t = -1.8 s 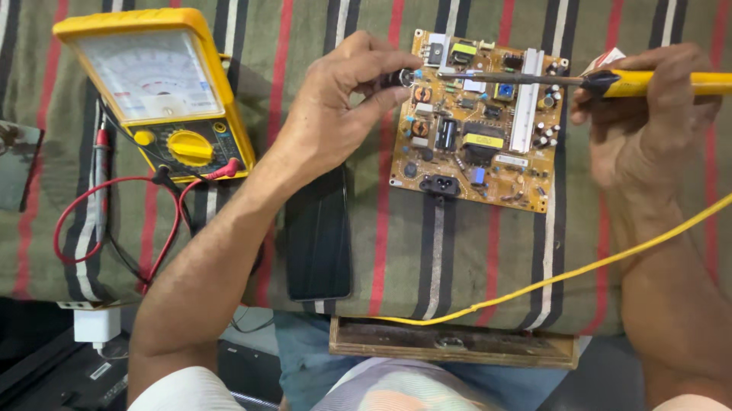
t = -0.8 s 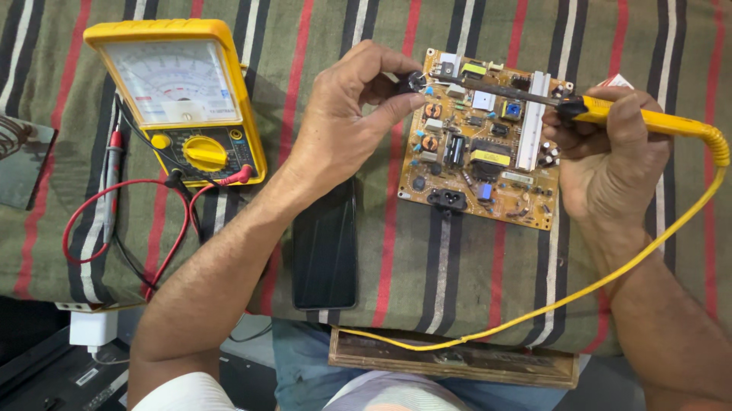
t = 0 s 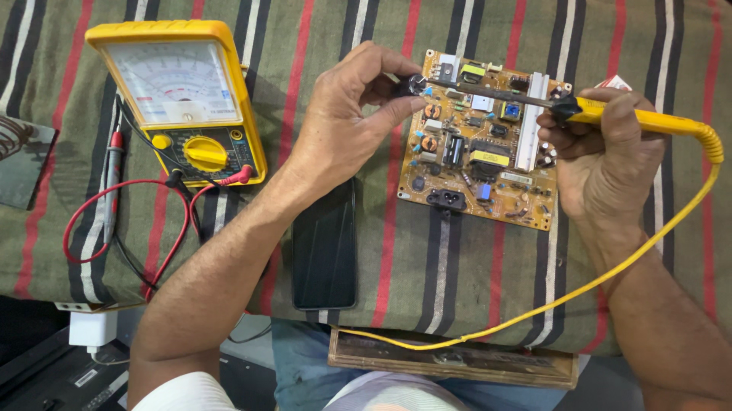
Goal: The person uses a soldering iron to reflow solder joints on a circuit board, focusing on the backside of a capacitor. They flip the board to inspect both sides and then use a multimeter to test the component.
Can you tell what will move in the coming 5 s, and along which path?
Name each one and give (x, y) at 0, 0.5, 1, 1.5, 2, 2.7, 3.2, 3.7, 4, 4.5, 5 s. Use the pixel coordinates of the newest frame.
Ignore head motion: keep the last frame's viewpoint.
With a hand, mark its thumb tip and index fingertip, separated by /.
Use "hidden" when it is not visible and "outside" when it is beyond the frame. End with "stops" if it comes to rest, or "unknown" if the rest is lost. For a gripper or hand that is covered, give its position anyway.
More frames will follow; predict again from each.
yellow soldering iron: (590, 111) (591, 112) (588, 111) (597, 87) (605, 63) (592, 132) (547, 164) (535, 170) (533, 170) (528, 174) (541, 184)
dark blue cylindrical capacitor: (409, 86) (411, 86) (410, 87) (405, 74) (393, 74) (397, 82) (389, 83) (391, 87) stops
left hand: (422, 104)/(415, 77) (422, 104)/(417, 76) (422, 103)/(415, 75) (406, 89)/(410, 65) (398, 86)/(405, 64) (398, 94)/(408, 75) (394, 89)/(405, 70) (394, 92)/(403, 74) stops
right hand: (622, 113)/(590, 115) (625, 114)/(590, 117) (624, 110)/(585, 109) (709, 65)/(703, 50) (596, 68)/(614, 52) (595, 136)/(618, 129) (547, 163)/(562, 158) (538, 166)/(553, 166) (535, 171)/(550, 165) (532, 177)/(533, 172) (552, 189)/(559, 183)

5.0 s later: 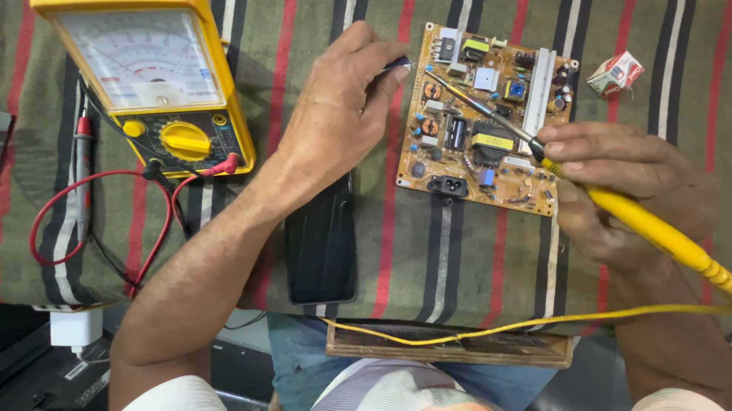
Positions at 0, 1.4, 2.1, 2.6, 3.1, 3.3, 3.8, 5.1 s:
right hand: (568, 173)/(580, 168) (551, 180)/(575, 168) (546, 167)/(568, 161) (550, 160)/(568, 161) (546, 163)/(563, 162) (546, 164)/(565, 164) (549, 164)/(564, 164) (539, 168)/(555, 167)

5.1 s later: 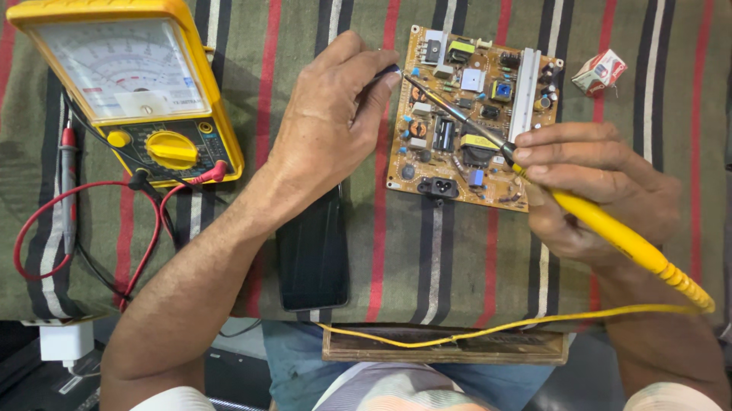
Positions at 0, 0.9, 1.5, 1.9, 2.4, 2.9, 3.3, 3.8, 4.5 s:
yellow soldering iron: (530, 172) (546, 173) (544, 159) (536, 135) (487, 113) (483, 109) (477, 107) (497, 108) (684, 102)
dark blue cylindrical capacitor: (388, 71) (388, 70) (387, 68) (412, 88) (417, 100) (431, 107) (433, 111) (426, 114) (431, 90)
left hand: (393, 76)/(396, 58) (386, 78)/(399, 64) (390, 81)/(402, 61) (409, 102)/(422, 85) (418, 117)/(425, 93) (425, 122)/(445, 92) (419, 123)/(443, 90) (434, 129)/(439, 95) (435, 103)/(443, 72)
right hand: (523, 168)/(538, 168) (540, 161)/(565, 166) (535, 147)/(547, 151) (501, 122)/(501, 116) (448, 119)/(453, 108) (448, 114)/(453, 115) (456, 106)/(452, 116) (447, 111)/(461, 108) outside/(696, 86)

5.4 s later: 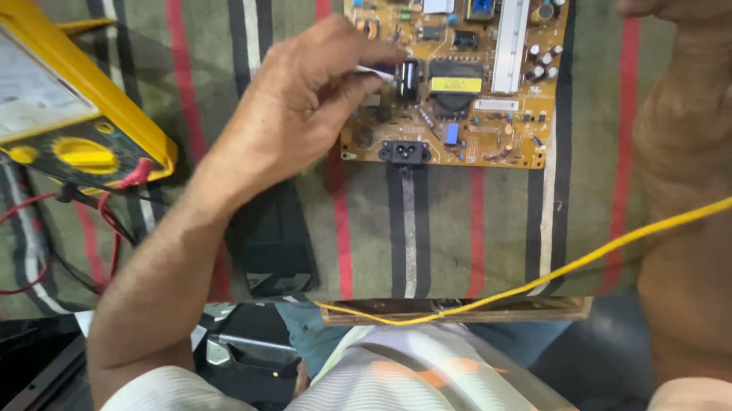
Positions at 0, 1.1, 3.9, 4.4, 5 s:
yellow soldering iron: hidden (576, 41) outside outside outside
dark blue cylindrical capacitor: (377, 69) (351, 60) hidden (365, 63) (408, 96)
orange circuit board: (455, 63) (458, 63) (448, 12) (449, 16) (445, 24)
left hand: (377, 83)/(390, 59) (352, 74)/(360, 48) outside (362, 85)/(359, 57) (391, 120)/(396, 85)
right hand: (637, 53)/(648, 14) (512, 72)/(558, 36) outside outside outside

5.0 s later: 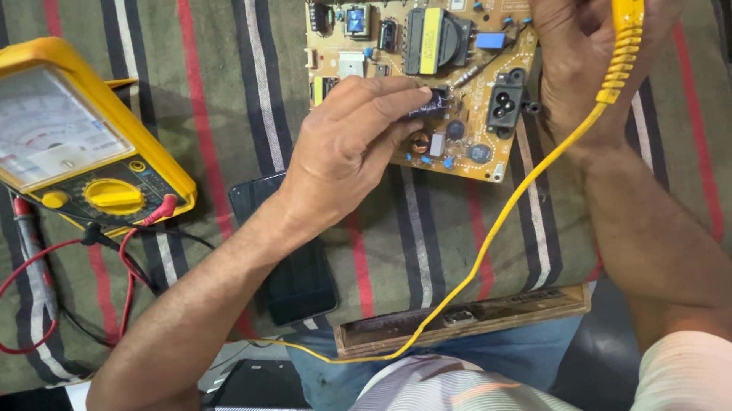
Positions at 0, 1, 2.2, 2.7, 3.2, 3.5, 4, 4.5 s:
yellow soldering iron: (627, 11) outside (473, 101) (468, 100) (439, 134) (440, 130) (449, 132) (443, 167)
dark blue cylindrical capacitor: (428, 103) (354, 46) hidden hidden hidden hidden outside (214, 4)
orange circuit board: (421, 66) (401, 28) (275, 24) (273, 26) (268, 26) (268, 27) (272, 36) (285, 39)
left hand: (411, 128)/(420, 93) (353, 70)/(355, 32) outside outside (186, 1)/outside (185, 1)/outside (200, 20)/outside (221, 29)/outside
right hand: outside/(584, 2) outside (542, 103)/(493, 106) (531, 97)/(486, 105) (471, 144)/(453, 126) (477, 145)/(456, 122) (499, 147)/(467, 126) (486, 167)/(478, 144)

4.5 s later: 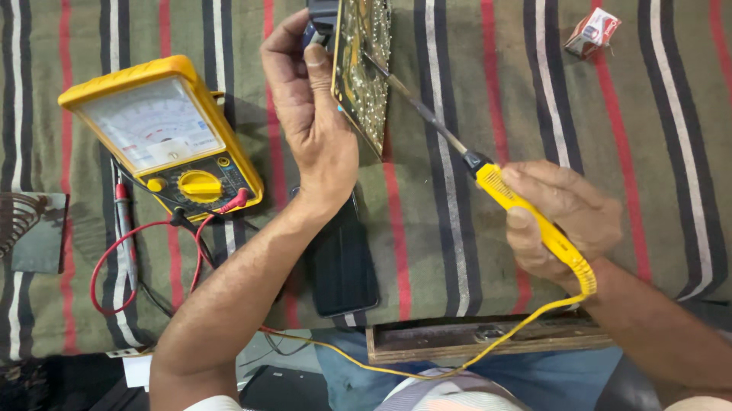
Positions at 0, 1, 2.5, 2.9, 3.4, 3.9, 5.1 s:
yellow soldering iron: (492, 180) (506, 159) (628, 112) (635, 114) (635, 115) (640, 117) (644, 117)
dark blue cylindrical capacitor: (310, 34) (307, 33) (417, 59) stops
orange circuit board: (363, 63) (361, 62) (433, 26) (434, 29) stops
left hand: (314, 53)/(313, 30) (311, 55)/(310, 32) (419, 78)/(413, 53) (421, 79)/(413, 53) (423, 85)/(419, 59) stops
right hand: (534, 183)/(526, 161) (534, 176)/(519, 156) (675, 95)/(634, 94) (669, 88)/(639, 93) (676, 92)/(643, 91) (670, 92)/(638, 94) (675, 95)/(645, 95)

